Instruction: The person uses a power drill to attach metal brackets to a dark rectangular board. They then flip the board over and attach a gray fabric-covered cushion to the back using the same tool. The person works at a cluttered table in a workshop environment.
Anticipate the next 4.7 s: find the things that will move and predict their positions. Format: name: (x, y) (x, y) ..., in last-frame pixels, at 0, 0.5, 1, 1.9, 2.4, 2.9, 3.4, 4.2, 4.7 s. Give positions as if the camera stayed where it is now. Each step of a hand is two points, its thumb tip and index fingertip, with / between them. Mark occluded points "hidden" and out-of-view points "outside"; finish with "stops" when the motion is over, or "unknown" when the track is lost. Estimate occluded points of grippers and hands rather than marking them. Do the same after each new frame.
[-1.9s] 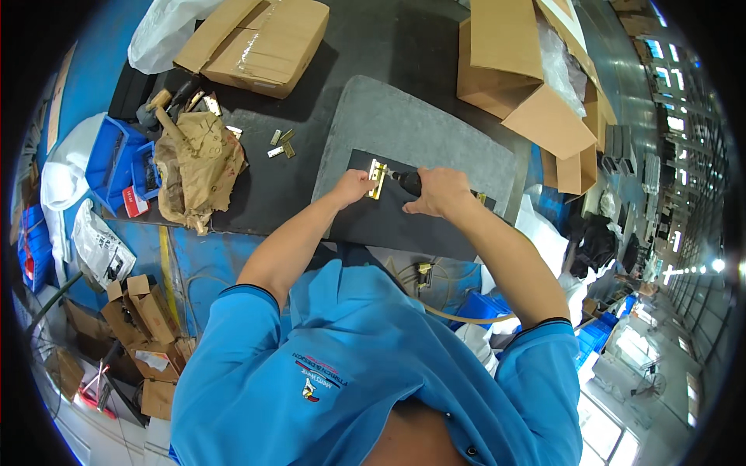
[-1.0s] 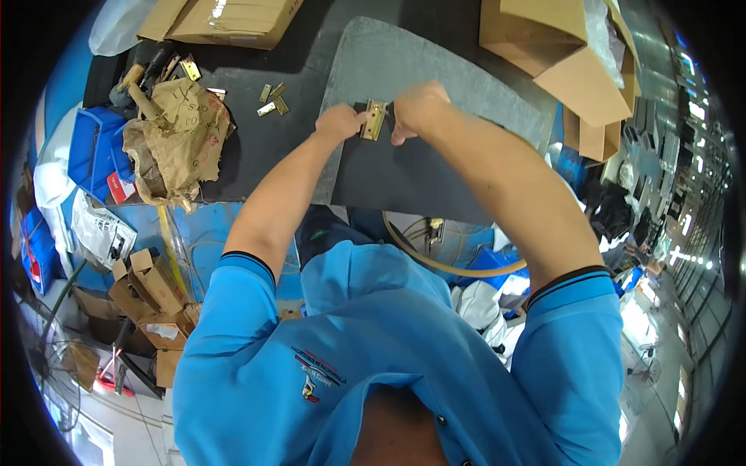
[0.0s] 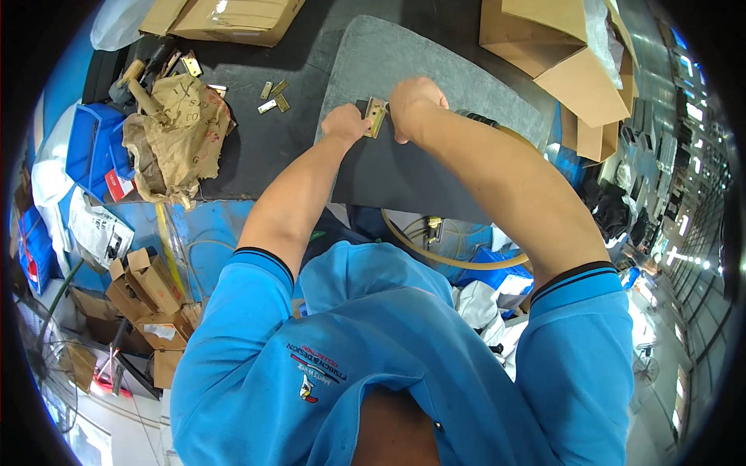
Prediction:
black power drill: (394, 112) (395, 110) (420, 136) (446, 174) (444, 172) (417, 143) (405, 137) (387, 131) (396, 133)
left hand: (369, 121)/(355, 122) (370, 120)/(355, 128) (340, 157)/(349, 155) (370, 143)/(375, 145) (370, 140)/(382, 147) (376, 125)/(385, 121) (374, 126)/(382, 120) (364, 135)/(381, 144) (373, 149)/(378, 151)
right hand: (409, 135)/(419, 120) (404, 139)/(419, 120) (413, 166)/(437, 139) (440, 206)/(452, 171) (437, 202)/(449, 169) (416, 172)/(437, 138) (409, 167)/(423, 128) (406, 158)/(411, 128) (403, 167)/(417, 125)

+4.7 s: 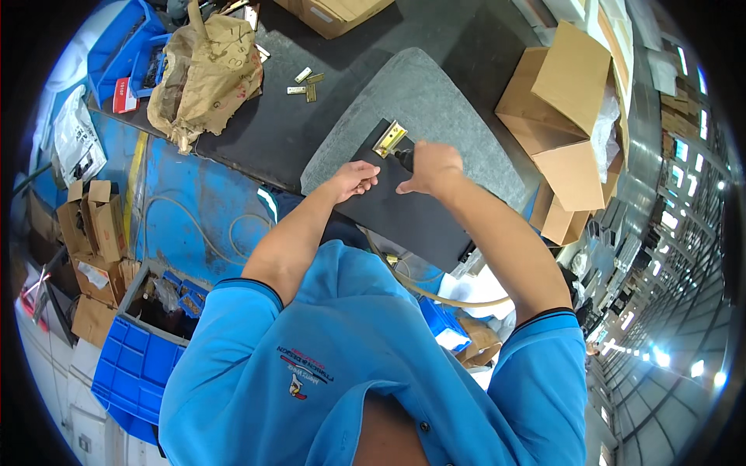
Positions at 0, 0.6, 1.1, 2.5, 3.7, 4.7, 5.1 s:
black power drill: (408, 158) (431, 150) (430, 149) (426, 163) (419, 155) (429, 146) (429, 146)
left hand: (374, 168)/(378, 172) (365, 168)/(371, 170) (366, 173)/(371, 174) (391, 138)/(399, 136) (401, 143)/(403, 154) (407, 134)/(404, 143) (408, 135)/(406, 143)
right hand: (405, 191)/(427, 159) (420, 171)/(447, 154) (419, 172)/(445, 154) (417, 186)/(444, 166) (415, 180)/(437, 159) (423, 172)/(445, 148) (423, 170)/(445, 149)

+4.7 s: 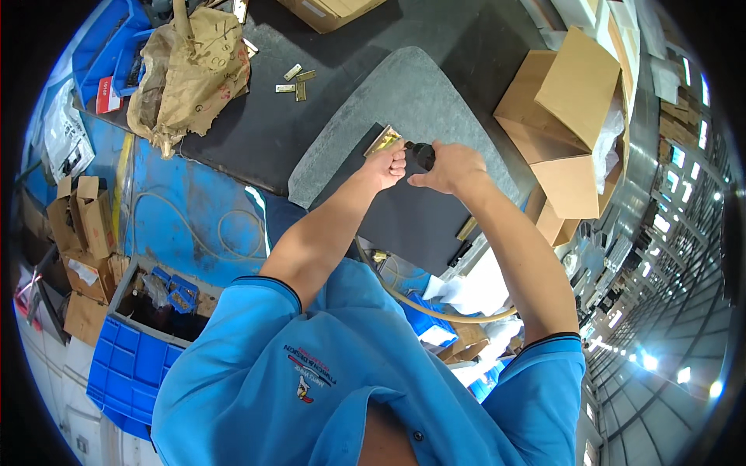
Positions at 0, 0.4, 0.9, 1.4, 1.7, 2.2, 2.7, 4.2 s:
black power drill: (424, 156) (424, 156) (414, 154) (412, 149) (440, 222) (426, 323) (439, 332) (504, 322)
brass metal bracket: (466, 228) (466, 228) (466, 228) (466, 228) (466, 228) (466, 228) (455, 218) (522, 309)
left hand: (402, 139)/(398, 149) (403, 140)/(400, 148) (399, 136)/(401, 145) (402, 144)/(404, 162) (359, 185)/(363, 193) (404, 212)/(395, 218) (445, 210)/(436, 203) (513, 299)/(513, 288)
right hand: (417, 184)/(441, 159) (417, 182)/(441, 160) (416, 182)/(434, 152) (399, 176)/(437, 149) (431, 236)/(454, 226) (424, 327)/(424, 328) (438, 335)/(430, 337) (498, 333)/(504, 314)

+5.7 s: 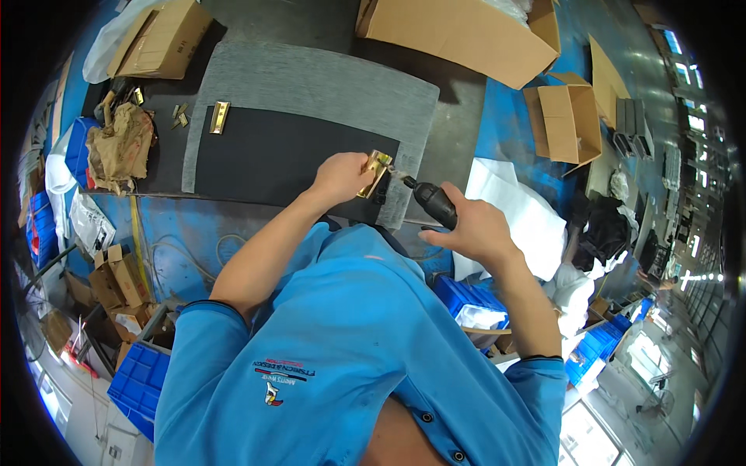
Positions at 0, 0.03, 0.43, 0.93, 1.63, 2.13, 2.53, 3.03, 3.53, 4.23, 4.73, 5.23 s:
black power drill: (436, 204) (435, 201) (415, 161) (401, 143) (392, 134) (387, 134) (387, 136) (393, 136) (417, 191) (412, 191) (402, 168) (395, 163)
brass metal bracket: (374, 174) (377, 175) (383, 157) (377, 146) stops
left hand: (373, 175)/(365, 175) (375, 178)/(367, 177) (387, 157)/(385, 161) (380, 146)/(373, 151) (371, 151)/(356, 156) (371, 151)/(361, 154) (373, 151)/(363, 154) (361, 146)/(360, 149) (358, 166)/(360, 178) (364, 164)/(371, 173) (374, 156)/(382, 153) (378, 161)/(384, 161)
right hand: (429, 237)/(446, 193) (430, 236)/(446, 192) (412, 185)/(429, 159) (404, 167)/(417, 146) (401, 162)/(414, 147) (402, 156)/(411, 144) (402, 157)/(410, 144) (401, 161)/(413, 144) (408, 211)/(425, 194) (405, 213)/(422, 191) (402, 193)/(420, 166) (399, 187)/(412, 159)

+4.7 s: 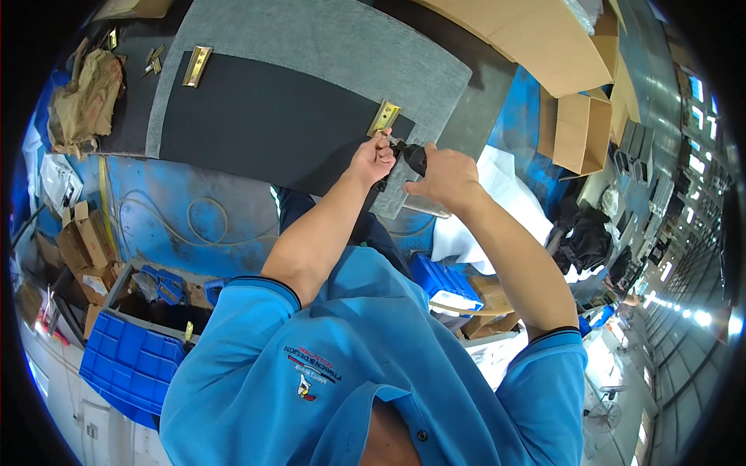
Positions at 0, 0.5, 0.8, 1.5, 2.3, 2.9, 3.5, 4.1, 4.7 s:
black power drill: (416, 160) (408, 151) (404, 142) (422, 151) (439, 157) (420, 138) (408, 126) (412, 125) (424, 126)
left hand: (378, 131)/(388, 130) (382, 138)/(390, 140) (391, 136)/(389, 156) (372, 143)/(381, 146) (390, 120)/(398, 126) (391, 115)/(401, 120) (396, 118)/(396, 143) (396, 115)/(397, 130) (405, 114)/(408, 118)
right hand: (412, 191)/(436, 161) (408, 181)/(429, 151) (412, 175)/(427, 144) (410, 181)/(439, 152) (430, 187)/(455, 158) (418, 168)/(439, 137) (415, 161)/(434, 123) (416, 160)/(434, 115) (423, 157)/(443, 126)

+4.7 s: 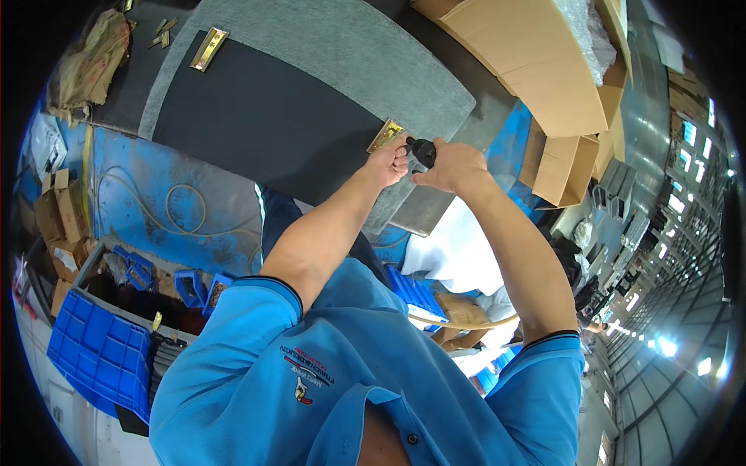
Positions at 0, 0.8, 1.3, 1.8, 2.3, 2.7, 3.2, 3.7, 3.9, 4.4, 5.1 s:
black power drill: (425, 153) (414, 141) (418, 229) (421, 238) (417, 271) (398, 278) (392, 281) (422, 278) (430, 271) (466, 276) (459, 250)
black latch bracket: hidden hidden (384, 179) (446, 223) (451, 253) (431, 264) (434, 280) (463, 266) (464, 255) (420, 221) (411, 224)
left hand: (406, 134)/(408, 140) (403, 128)/(406, 151) (378, 183)/(364, 182) (387, 188)/(394, 193) (400, 191)/(407, 191) (402, 198)/(400, 199) (417, 226)/(410, 217) (437, 207)/(423, 204) (430, 225)/(420, 230) (404, 200)/(393, 198) (405, 209)/(393, 207)
right hand: (420, 182)/(443, 155) (412, 169)/(439, 143) (410, 239)/(417, 240) (411, 255)/(409, 239) (404, 296)/(404, 270) (382, 304)/(384, 277) (374, 306)/(379, 277) (406, 302)/(408, 276) (418, 297)/(417, 267) (452, 302)/(465, 263) (446, 276)/(472, 248)

